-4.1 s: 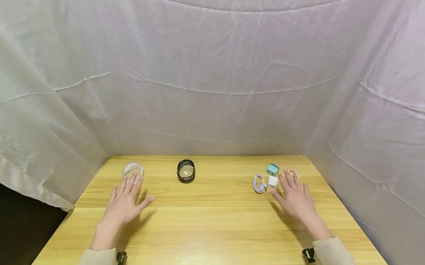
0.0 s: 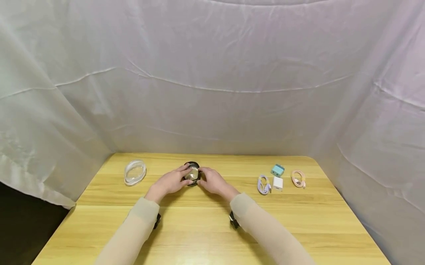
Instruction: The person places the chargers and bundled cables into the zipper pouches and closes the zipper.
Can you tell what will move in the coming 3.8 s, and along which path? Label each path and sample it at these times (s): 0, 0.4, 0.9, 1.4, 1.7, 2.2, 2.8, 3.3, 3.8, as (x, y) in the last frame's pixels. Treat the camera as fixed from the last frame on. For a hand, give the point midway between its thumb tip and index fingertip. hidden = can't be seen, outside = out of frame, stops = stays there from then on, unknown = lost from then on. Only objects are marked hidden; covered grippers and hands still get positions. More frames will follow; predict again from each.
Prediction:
black zipper pouch with clear lid: (191, 174) (196, 179) (204, 188) (208, 198) (209, 205) (209, 209) (210, 208) (208, 209) hidden
left hand: (193, 175) (198, 180) (205, 190) (208, 201) (209, 208) (210, 212) (212, 210) (216, 208) unknown
right hand: (199, 174) (204, 180) (212, 190) (216, 201) (218, 208) (219, 213) (232, 200) (255, 186) (272, 182)

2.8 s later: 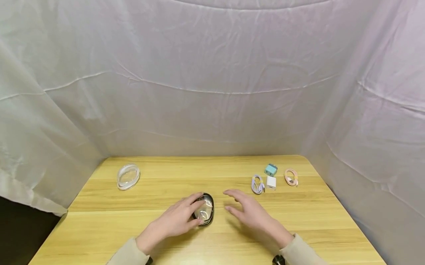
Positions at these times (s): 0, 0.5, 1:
right hand: (226, 200) (248, 186) (266, 181)

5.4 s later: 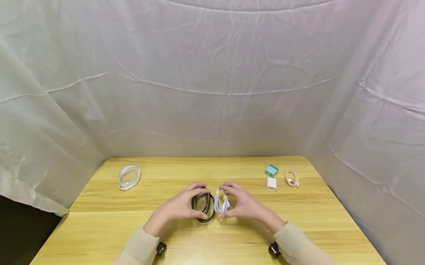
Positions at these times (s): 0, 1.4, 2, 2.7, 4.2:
bundled lavender cable: (222, 202) (212, 209) (210, 211) stops
right hand: (221, 201) (210, 206) (206, 209) (209, 207) (215, 202)

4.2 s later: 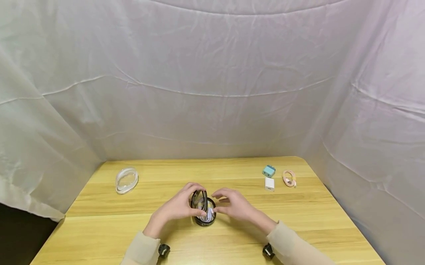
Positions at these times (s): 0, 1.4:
right hand: (214, 203) (262, 182)

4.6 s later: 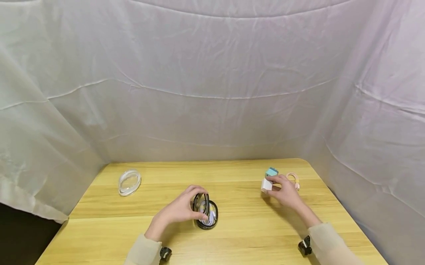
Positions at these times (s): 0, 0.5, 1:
white charger: (266, 185) (258, 184) (248, 187)
right hand: (267, 185) (259, 185) (249, 188)

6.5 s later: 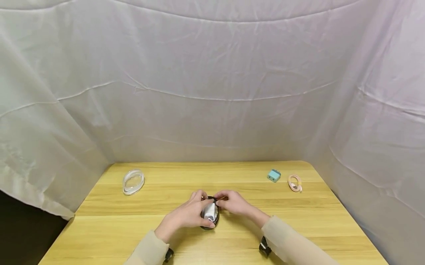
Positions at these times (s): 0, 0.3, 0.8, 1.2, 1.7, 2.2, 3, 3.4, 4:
left hand: (216, 213) (215, 214) (206, 212) stops
right hand: (216, 201) (217, 201) (219, 205) (220, 209) (221, 204) (215, 199) stops

